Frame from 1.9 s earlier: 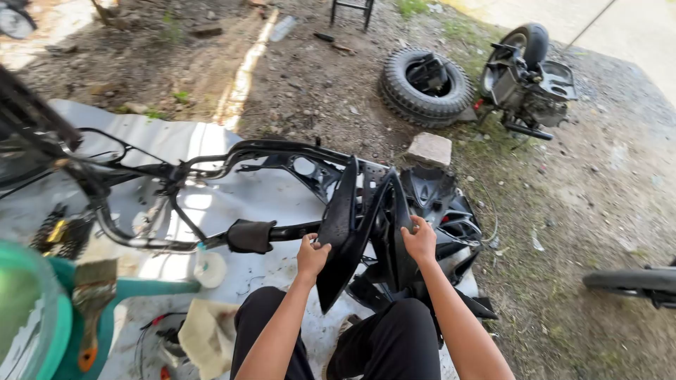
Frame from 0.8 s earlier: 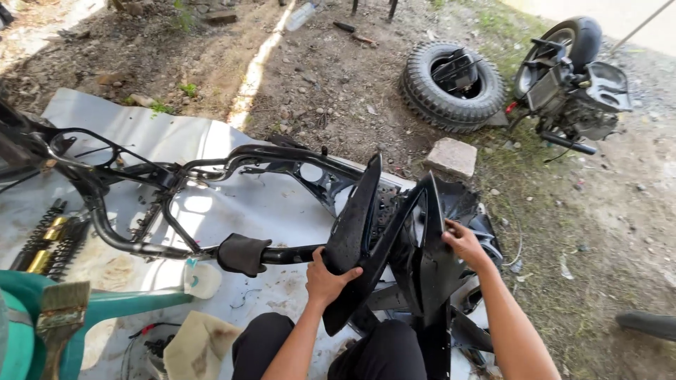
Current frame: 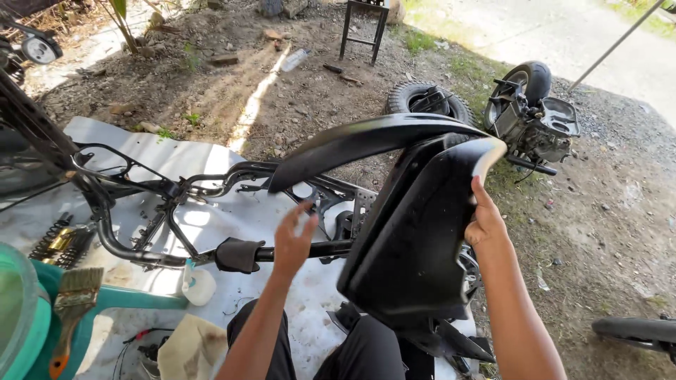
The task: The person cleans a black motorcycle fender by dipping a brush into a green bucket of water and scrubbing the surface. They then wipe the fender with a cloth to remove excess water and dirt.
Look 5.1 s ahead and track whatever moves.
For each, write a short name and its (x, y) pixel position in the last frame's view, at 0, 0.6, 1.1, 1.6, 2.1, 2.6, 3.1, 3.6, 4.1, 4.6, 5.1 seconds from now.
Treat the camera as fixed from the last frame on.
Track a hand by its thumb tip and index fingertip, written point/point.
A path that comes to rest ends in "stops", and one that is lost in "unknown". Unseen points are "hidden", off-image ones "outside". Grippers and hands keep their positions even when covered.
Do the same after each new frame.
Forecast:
black motorcycle fender: (407, 211) (378, 232) (369, 227) (359, 227) (359, 221) (360, 220) (360, 217) (361, 219) (362, 222) (364, 227) (361, 229)
left hand: (316, 217)/(309, 203) (318, 250)/(320, 247) (309, 240)/(305, 232) (299, 239)/(286, 237) (293, 242)/(290, 239) (293, 242)/(288, 239) (294, 243)/(287, 238) (293, 250)/(286, 241) (289, 250)/(282, 242) (290, 229)/(284, 223) (294, 227)/(288, 223)
right hand: (478, 178)/(458, 182) (437, 226)/(418, 222) (427, 237)/(411, 231) (408, 239)/(398, 238) (387, 243)/(388, 246) (370, 245)/(375, 245) (368, 244)/(374, 242) (372, 245)/(377, 241) (382, 248)/(390, 243) (386, 226)/(418, 216) (363, 236)/(384, 218)

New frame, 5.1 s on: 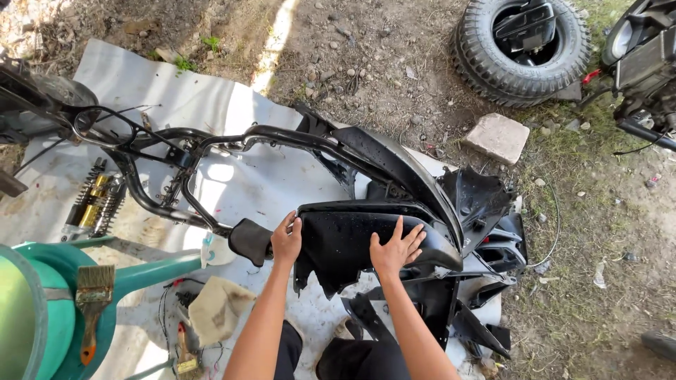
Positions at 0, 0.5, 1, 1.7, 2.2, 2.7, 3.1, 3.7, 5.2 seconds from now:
wide paintbrush with orange-tipped handle: (92, 306) (92, 306) (92, 306) (92, 306) (92, 306) (92, 306) (92, 306) (80, 308) (244, 320)
left hand: (298, 218)/(294, 209) (299, 219)/(295, 211) (297, 220)/(292, 210) (285, 219)/(278, 208) (196, 262)/(189, 251) (105, 324)/(97, 312) (94, 339)/(75, 323) (93, 338)/(76, 321) (223, 368)/(215, 356)
right hand: (374, 235)/(402, 216) (374, 236)/(401, 215) (366, 234)/(395, 216) (344, 224)/(360, 200) (250, 250)/(262, 220) (176, 287)/(186, 254) (180, 293)/(189, 261) (144, 299)/(140, 275) (265, 308)/(268, 303)

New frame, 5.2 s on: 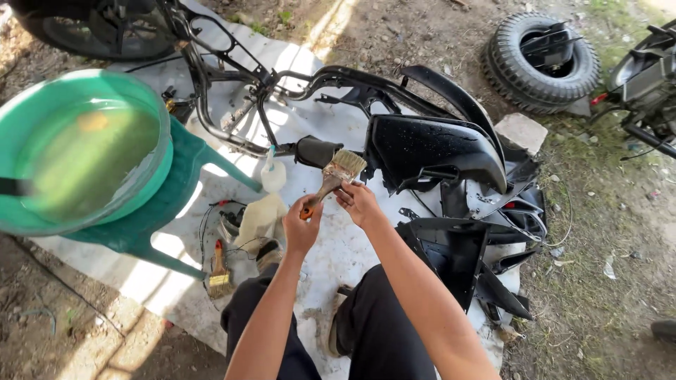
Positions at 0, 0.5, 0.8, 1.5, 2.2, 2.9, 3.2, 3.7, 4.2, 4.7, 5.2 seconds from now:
black motorcycle fender: (438, 137) (438, 137) (438, 137) (446, 138) (452, 137) (438, 134) (441, 139) (435, 132) (432, 133) (440, 129) (447, 132)
wide paintbrush with orange-tipped handle: (334, 179) (346, 186) (353, 173) (396, 131) (432, 133) (507, 108) (493, 101) (551, 108) (554, 150) (435, 100) (394, 162)
left hand: (320, 204)/(312, 196) (324, 199)/(319, 191) (336, 180)/(331, 170) (384, 118)/(382, 115) (424, 114)/(421, 111) (517, 104)/(514, 98) (496, 98)/(496, 95) (557, 109)/(554, 103) (559, 152)/(558, 146) (434, 95)/(433, 92) (388, 167)/(386, 162)
right hand: (346, 182)/(347, 181) (364, 196)/(367, 189) (371, 189)/(373, 187) (458, 156)/(481, 136) (456, 158)/(475, 139) (449, 160)/(480, 143) (450, 166)/(473, 145) (455, 157)/(469, 150) (442, 170)/(459, 151) (441, 169)/(458, 150) (424, 159)/(467, 129)

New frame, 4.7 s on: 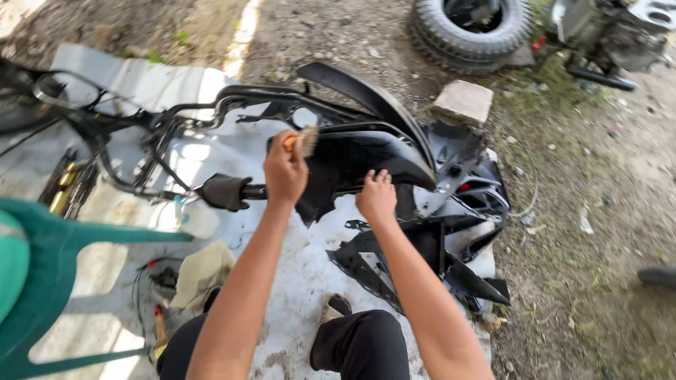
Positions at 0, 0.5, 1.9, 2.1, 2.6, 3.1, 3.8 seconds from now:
wide paintbrush with orange-tipped handle: (300, 142) (274, 224) (295, 238) (263, 211) (300, 246) (309, 258) (299, 244)
left hand: (298, 138)/(295, 134) (270, 229)/(266, 223) (291, 229)/(283, 227) (257, 202)/(251, 202) (299, 245)/(291, 245) (312, 255)/(306, 254) (309, 247)/(299, 239)
right hand: (360, 193)/(373, 169) (337, 190)/(372, 148) (328, 195)/(377, 153) (328, 194)/(377, 152) (324, 196)/(373, 152) (322, 196)/(372, 153) (336, 201)/(350, 151)

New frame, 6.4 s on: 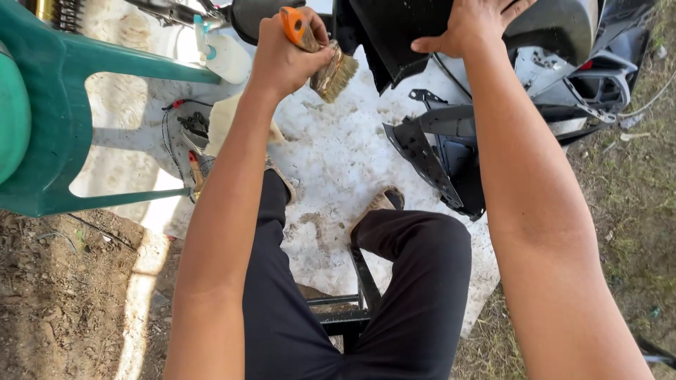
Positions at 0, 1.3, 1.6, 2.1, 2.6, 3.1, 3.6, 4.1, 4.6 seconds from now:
black motorcycle fender: (465, 21) outside outside outside outside outside outside outside outside
wide paintbrush with orange-tipped handle: (320, 55) (326, 6) (324, 17) outside (347, 63) (379, 90) (383, 90) (328, 48) (367, 89)
left hand: (334, 48)/(320, 40) (344, 20)/(339, 3) (341, 26)/(334, 9) outside (364, 58)/(357, 54) (397, 95)/(392, 93) (395, 92)/(393, 89) (343, 39)/(338, 35) (383, 96)/(379, 93)
right hand: (420, 48)/outside (416, 45)/outside (419, 21)/outside (419, 18)/outside stops

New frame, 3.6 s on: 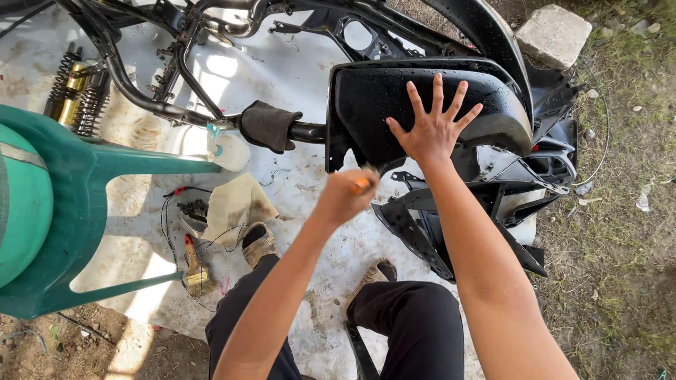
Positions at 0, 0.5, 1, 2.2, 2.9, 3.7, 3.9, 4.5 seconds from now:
black motorcycle fender: (427, 95) (427, 94) (421, 94) (423, 92) (421, 93) (439, 85) (439, 92) (445, 99)
wide paintbrush with orange-tipped handle: (364, 182) (315, 154) (351, 182) (299, 144) (355, 187) (391, 30) (423, 51) (543, 45)
left hand: (375, 182)/(373, 181) (328, 147)/(323, 144) (365, 187)/(361, 184) (312, 134)/(307, 135) (367, 187)/(361, 185) (408, 42)/(401, 33) (434, 57)/(429, 50) (543, 67)/(538, 52)
right hand: (387, 121)/(410, 81) (389, 120)/(410, 85) (389, 118)/(408, 86) (391, 115)/(411, 83) (390, 116)/(411, 86) (387, 120)/(409, 87) (389, 127)/(409, 95) (479, 127)/(523, 110)

